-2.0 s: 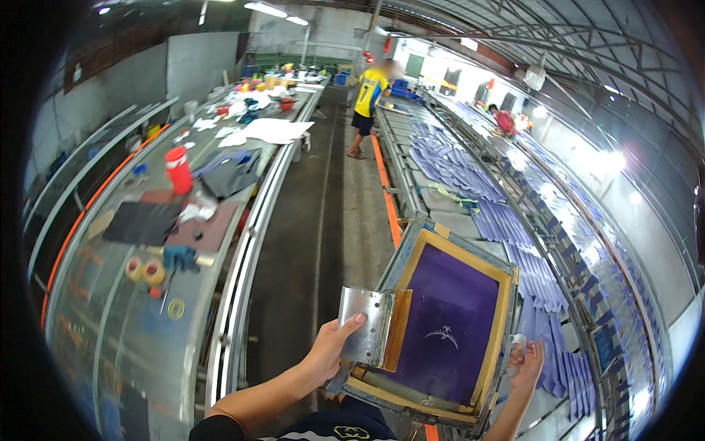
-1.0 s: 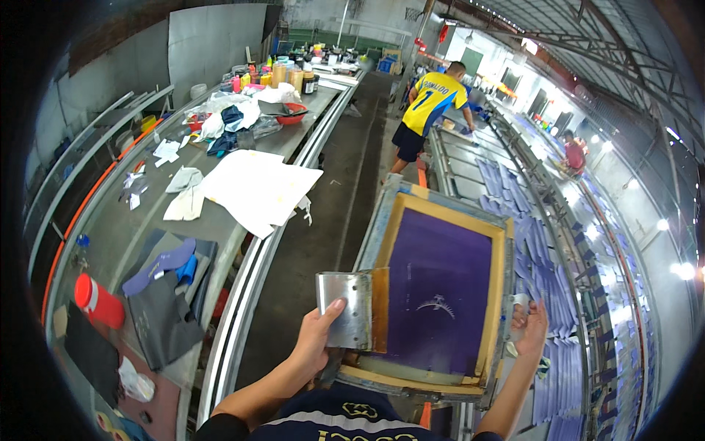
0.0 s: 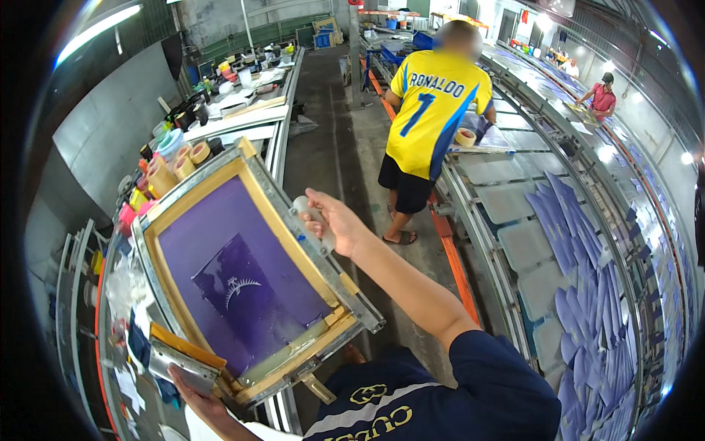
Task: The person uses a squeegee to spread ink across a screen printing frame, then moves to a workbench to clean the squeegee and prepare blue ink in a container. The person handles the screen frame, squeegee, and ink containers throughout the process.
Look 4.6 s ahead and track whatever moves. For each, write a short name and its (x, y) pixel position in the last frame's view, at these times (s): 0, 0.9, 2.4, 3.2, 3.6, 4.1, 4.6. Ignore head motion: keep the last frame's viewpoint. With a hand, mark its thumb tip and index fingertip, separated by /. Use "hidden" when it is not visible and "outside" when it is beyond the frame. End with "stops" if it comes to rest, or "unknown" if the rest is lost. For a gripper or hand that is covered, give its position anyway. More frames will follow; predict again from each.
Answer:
wooden screen printing frame with purple mesh and metal handle: (242, 273) (284, 81) (317, 33) (307, 29) (292, 30) (268, 43) (248, 61)
metal squeegee with amber blade: (185, 361) (245, 114) (305, 35) (301, 30) (289, 30) (274, 43) (257, 57)
left hand: (169, 372)/(176, 359) (237, 109)/(236, 117) (301, 33)/(303, 37) (298, 29)/(300, 32) (287, 30)/(288, 32) (273, 42)/(274, 45) (257, 56)/(257, 60)
right hand: (311, 189)/(316, 206) (318, 55)/(318, 61) (343, 25)/(341, 28) (323, 17)/(322, 20) (302, 19)/(303, 21) (264, 37)/(264, 38) (239, 58)/(239, 58)

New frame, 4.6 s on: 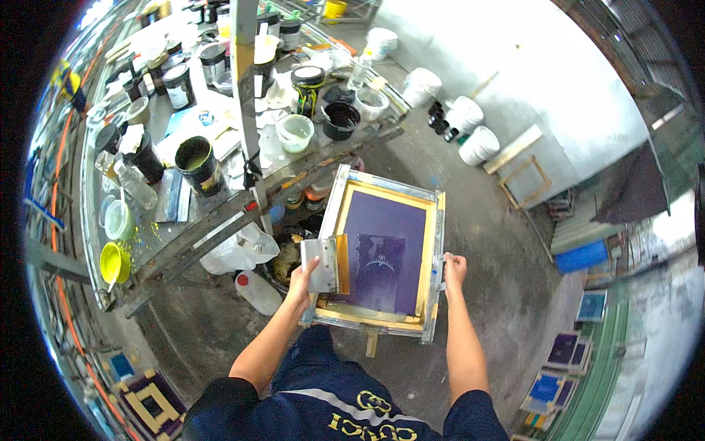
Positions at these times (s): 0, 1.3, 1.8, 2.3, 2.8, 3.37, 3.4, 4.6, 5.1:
wooden screen printing frame with purple mesh and metal handle: (381, 254) (355, 222) stops
metal squeegee with amber blade: (326, 265) (363, 224) (414, 229) (426, 240) (377, 245) (364, 261) (367, 259) (384, 232) (436, 202)
clear plastic ink cup with stirring stick: (294, 133) (294, 133) (294, 133) (296, 152) (341, 261) (349, 267) (349, 265) (369, 266) (397, 229)
left hand: (317, 257)/(321, 260) (360, 232)/(361, 235) (298, 162)/(263, 160) (300, 166)/(271, 164) (338, 285)/(303, 283) (342, 288)/(307, 284) (341, 288)/(307, 283) (366, 280)/(341, 267) (405, 228)/(375, 214)
right hand: (449, 250)/(452, 254) (380, 255)/(376, 231) (425, 234)/(422, 229) (432, 251)/(435, 246) (387, 256)/(381, 245) (375, 259)/(365, 259) (378, 258)/(368, 258) (392, 225)/(381, 219) (444, 214)/(452, 202)

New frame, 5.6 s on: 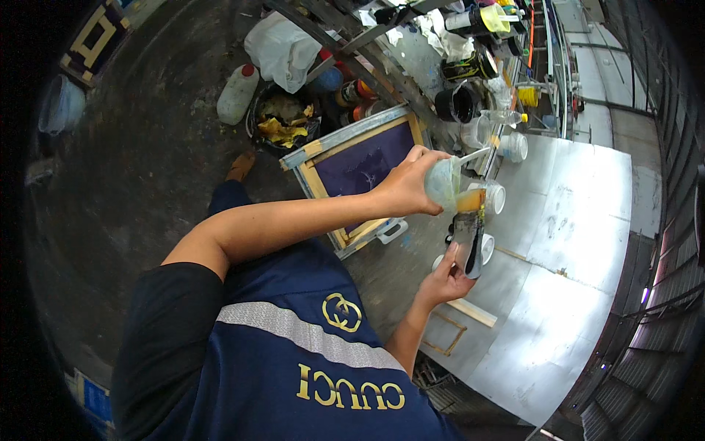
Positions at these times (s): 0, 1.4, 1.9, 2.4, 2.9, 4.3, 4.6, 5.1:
metal squeegee with amber blade: (468, 229) (476, 225) (461, 221) (437, 225) (341, 197) (362, 209) (432, 216) (463, 234)
clear plastic ink cup with stirring stick: (445, 184) (428, 173) (439, 163) (467, 147) (407, 136) (307, 199) (380, 201) (440, 190)
left hand: (437, 211)/(448, 158) (416, 202)/(426, 146) (423, 190)/(450, 136) (448, 175)/(470, 113) (400, 173)/(391, 105) (301, 220)/(297, 176) (375, 225)/(378, 181) (439, 216)/(435, 166)
right hand: (452, 247)/(471, 247) (473, 246)/(491, 239) (459, 241)/(472, 236) (437, 242)/(448, 235) (350, 208)/(348, 195) (373, 213)/(367, 201) (427, 233)/(438, 224) (454, 241)/(470, 239)

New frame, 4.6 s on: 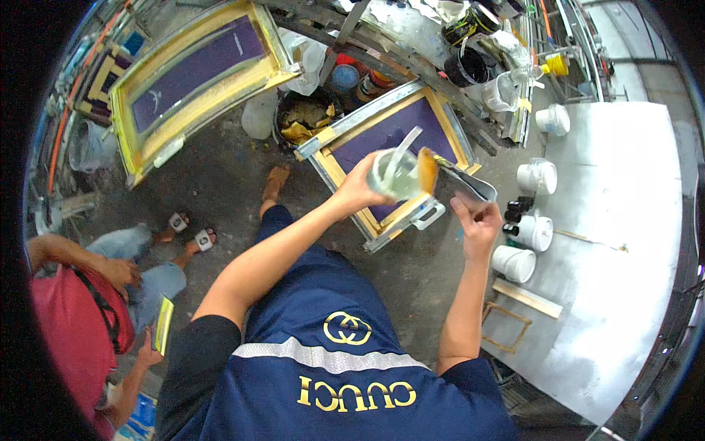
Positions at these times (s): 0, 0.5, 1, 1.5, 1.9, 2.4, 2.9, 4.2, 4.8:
metal squeegee with amber blade: (455, 181) (488, 190) (502, 196) (502, 217) (505, 226) (484, 259) (464, 260) (397, 178) (361, 172)
clear plastic ink cup with stirring stick: (397, 174) (452, 145) (456, 145) (448, 165) (441, 196) (431, 229) (468, 207) (293, 143) (296, 142)
left hand: (396, 202)/(394, 155) (458, 175)/(442, 120) (457, 178)/(441, 118) (451, 207)/(434, 142) (438, 230)/(432, 173) (425, 252)/(423, 205) (454, 230)/(454, 175) (300, 181)/(278, 131) (299, 177)/(282, 127)
right hand: (453, 201)/(464, 190) (480, 203)/(497, 194) (501, 216)/(514, 205) (494, 232)/(506, 225) (501, 246)/(514, 233) (476, 275)/(491, 264) (465, 267)/(472, 256) (396, 193)/(394, 176) (356, 187)/(360, 169)

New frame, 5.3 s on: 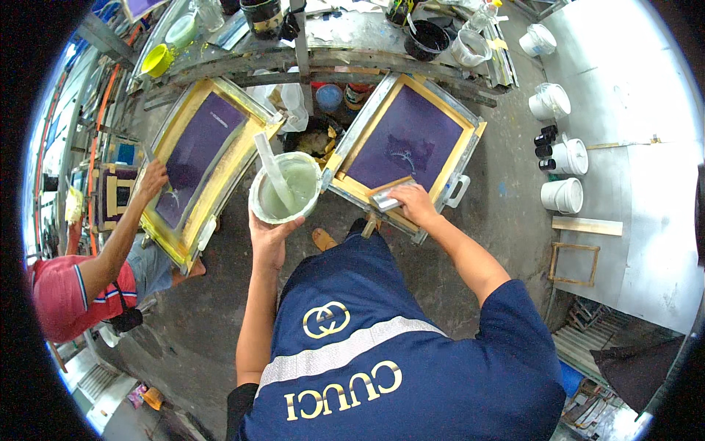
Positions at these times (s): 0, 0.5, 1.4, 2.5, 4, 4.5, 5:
metal squeegee with amber blade: (391, 194) (374, 195) (445, 151) (457, 163) hidden hidden hidden
clear plastic ink cup with stirring stick: (286, 189) (297, 197) (401, 129) (358, 166) (354, 18) stops
left hand: (302, 220)/(267, 182) (313, 228)/(281, 185) (414, 153)/(384, 111) (373, 186)/(334, 160) unknown
right hand: (402, 201)/(391, 195) (383, 202)/(386, 195) (461, 173)/(470, 152) (460, 162)/(465, 160) outside outside outside

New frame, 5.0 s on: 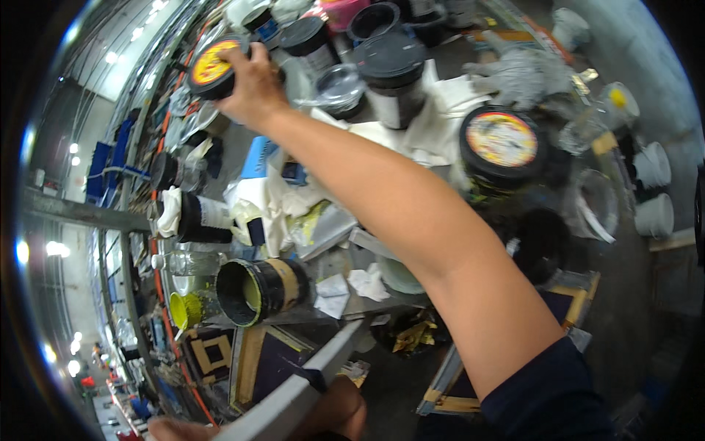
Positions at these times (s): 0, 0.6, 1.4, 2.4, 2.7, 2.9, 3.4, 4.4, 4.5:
black ink jar with yellow and red lid label: (224, 72) hidden outside outside outside outside outside outside outside

